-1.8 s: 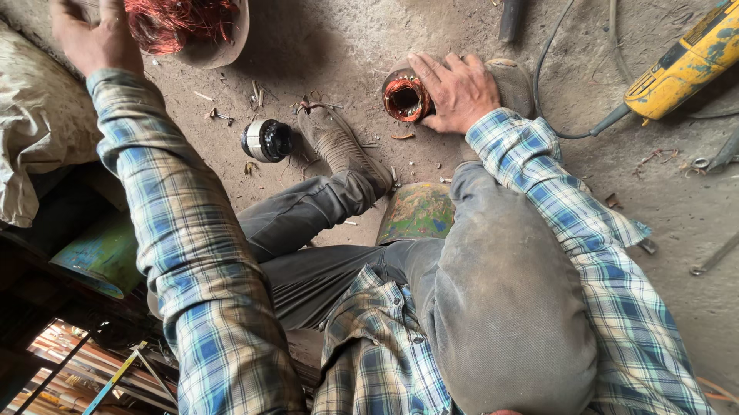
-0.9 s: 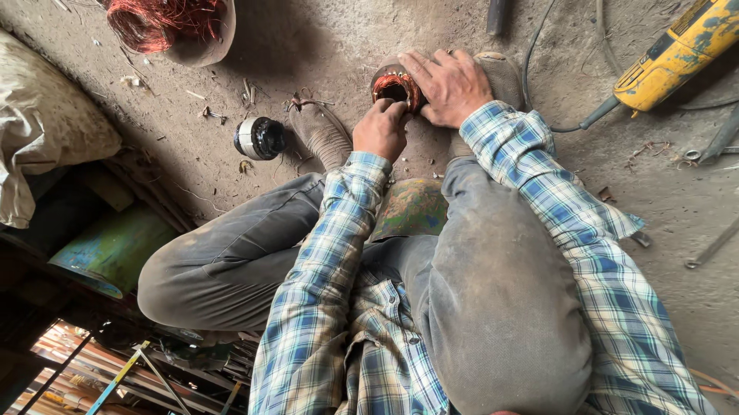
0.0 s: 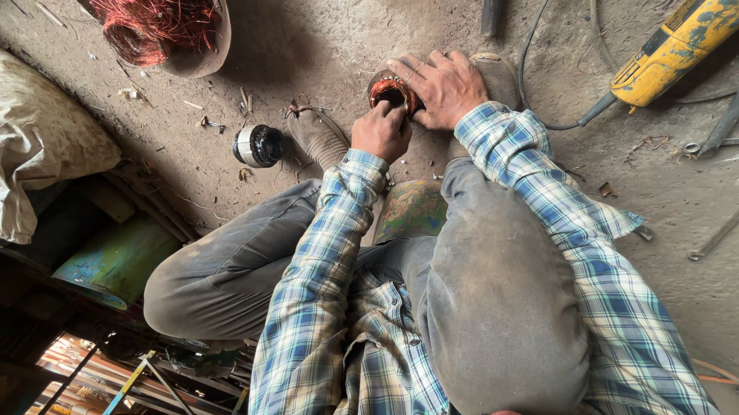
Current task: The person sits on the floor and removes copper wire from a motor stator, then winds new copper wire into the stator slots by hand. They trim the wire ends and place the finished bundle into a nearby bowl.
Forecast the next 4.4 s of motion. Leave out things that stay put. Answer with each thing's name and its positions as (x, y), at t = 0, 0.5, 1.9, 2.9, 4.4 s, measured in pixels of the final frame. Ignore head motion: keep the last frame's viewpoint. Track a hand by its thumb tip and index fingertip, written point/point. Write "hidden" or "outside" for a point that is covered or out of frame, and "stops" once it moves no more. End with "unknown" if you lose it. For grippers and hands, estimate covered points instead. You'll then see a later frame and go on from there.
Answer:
round motor stator with copper windings: (393, 93) (392, 97) (409, 102) (405, 105) (386, 112)
left hand: (408, 123)/(405, 111) (382, 101)/(366, 82) (404, 103)/(406, 91) (398, 114)/(401, 90) (204, 70)/(208, 92)
right hand: (419, 114)/(390, 58) (420, 118)/(388, 61) (414, 117)/(393, 59) (418, 126)/(385, 69) (405, 137)/(375, 79)

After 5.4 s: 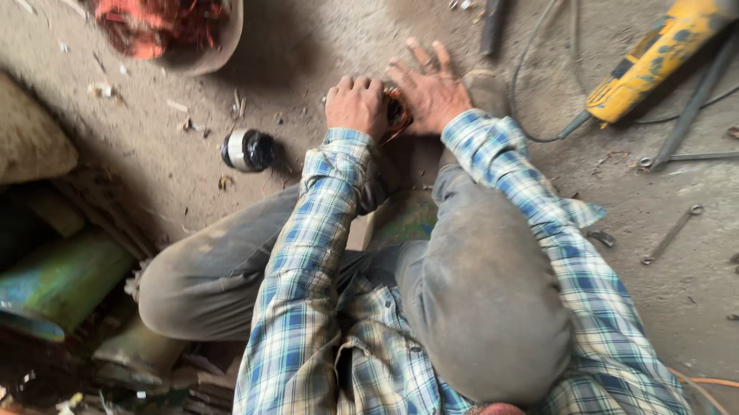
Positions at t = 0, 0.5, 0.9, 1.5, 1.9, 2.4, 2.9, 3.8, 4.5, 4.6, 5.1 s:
left hand: (382, 101)/(378, 90) (391, 97)/(384, 92) (388, 110)/(390, 99) (397, 119)/(396, 114) (401, 117)/(399, 107) (413, 127)/(396, 110) (348, 146)/(343, 133) (204, 1)/outside (381, 90)/(376, 89) (379, 101)/(376, 98) outside

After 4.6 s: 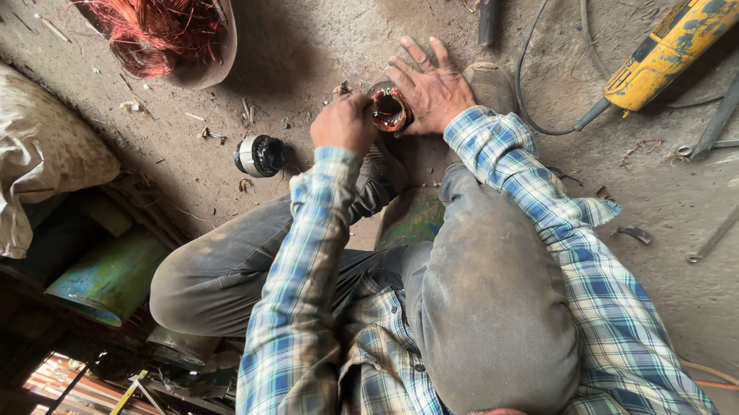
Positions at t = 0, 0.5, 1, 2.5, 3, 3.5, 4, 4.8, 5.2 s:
round motor stator with copper windings: (388, 108) (385, 112) (388, 108) (399, 116) (406, 119) (406, 113) stops
left hand: (373, 105)/(370, 103) (76, 45)/(72, 33) (298, 75)/(296, 67) (376, 117)/(376, 102) (393, 105)/(380, 104) (383, 108)/(384, 97) (400, 111)/(386, 107) (401, 125)/(391, 124) (391, 140)/(383, 137)
right hand: (405, 132)/(391, 62) (406, 136)/(390, 68) (406, 134)/(391, 64) (403, 136)/(398, 71) (410, 125)/(399, 74) (407, 136)/(402, 67) (413, 132)/(397, 74) (415, 130)/(404, 69) (410, 132)/(405, 68)

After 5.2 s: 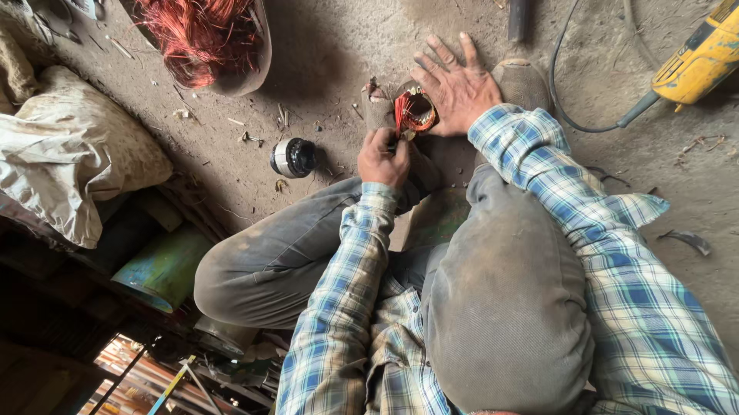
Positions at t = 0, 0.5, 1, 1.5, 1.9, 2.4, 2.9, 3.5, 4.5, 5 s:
round motor stator with copper windings: (415, 110) (415, 106) (419, 106) (409, 112) (357, 181) stops
bundle of copper wire: (401, 118) (405, 119) (399, 121) (330, 172) (297, 219) (132, 383) (126, 372) (119, 357) (79, 87) hidden
small dark green scrap: hidden hidden hidden hidden hidden hidden hidden (143, 354) outside outside
left hand: (402, 137)/(395, 134) (412, 134)/(406, 125) (399, 126)/(410, 136) (283, 165)/(303, 177) (240, 224)/(262, 230) (49, 397)/(82, 392) unknown
right hand: (424, 129)/(418, 65) (428, 127)/(418, 62) (430, 130)/(421, 64) (432, 127)/(421, 54) (508, 97)/(530, 51) (536, 397)/(514, 343) (362, 364)/(302, 340) (178, 414)/outside outside outside

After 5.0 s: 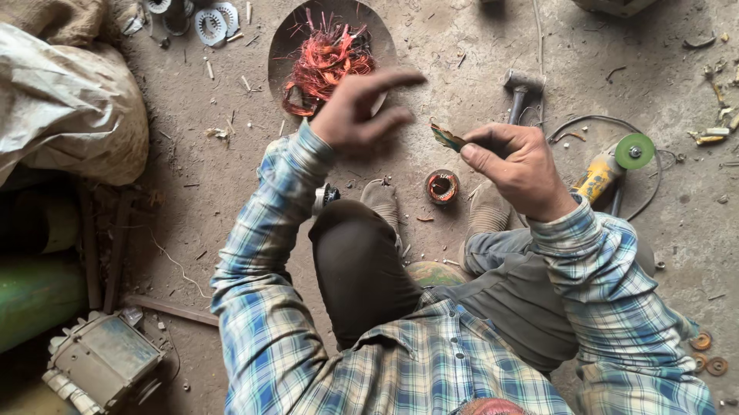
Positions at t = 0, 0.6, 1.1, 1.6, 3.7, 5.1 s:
round motor stator with copper windings: (441, 187) (441, 187) (441, 187) (441, 187) (441, 187) (414, 140)
left hand: (399, 106)/(407, 74) (431, 159)/(442, 135) unknown
right hand: (466, 153)/(461, 149) (472, 151)/(470, 152) (540, 161)/(545, 161) unknown

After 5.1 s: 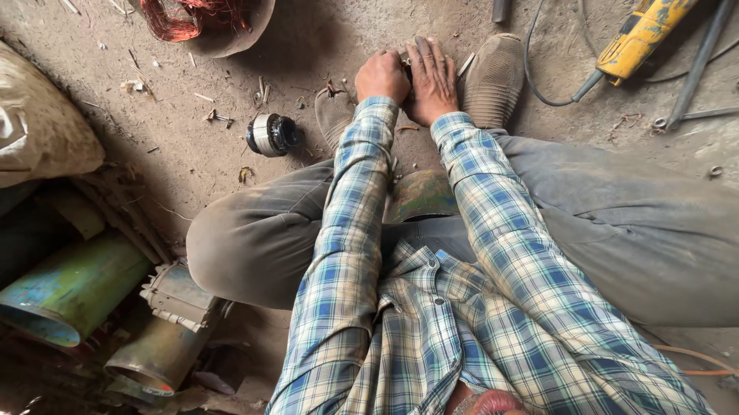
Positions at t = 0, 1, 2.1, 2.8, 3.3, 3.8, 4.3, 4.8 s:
round motor stator with copper windings: (405, 67) (417, 66) (407, 78) (414, 93) (404, 99) (405, 93) (406, 94) hidden
bundle of copper wire: hidden hidden (393, 84) (408, 83) (420, 86) (432, 112) (451, 133) (449, 125)
left hand: (396, 66)/(396, 65) (401, 64)/(400, 63) (396, 98)/(390, 94) (410, 108)/(404, 100) (424, 97)/(405, 81) (421, 91)/(402, 76) (420, 77)/(387, 58) (443, 104)/(453, 94)
right hand: (412, 94)/(412, 41) (398, 91)/(424, 35) (395, 103)/(425, 37) (407, 88)/(411, 86) (426, 80)/(424, 82) (456, 80)/(450, 89) (541, 109)/(518, 120) (524, 108)/(502, 115)

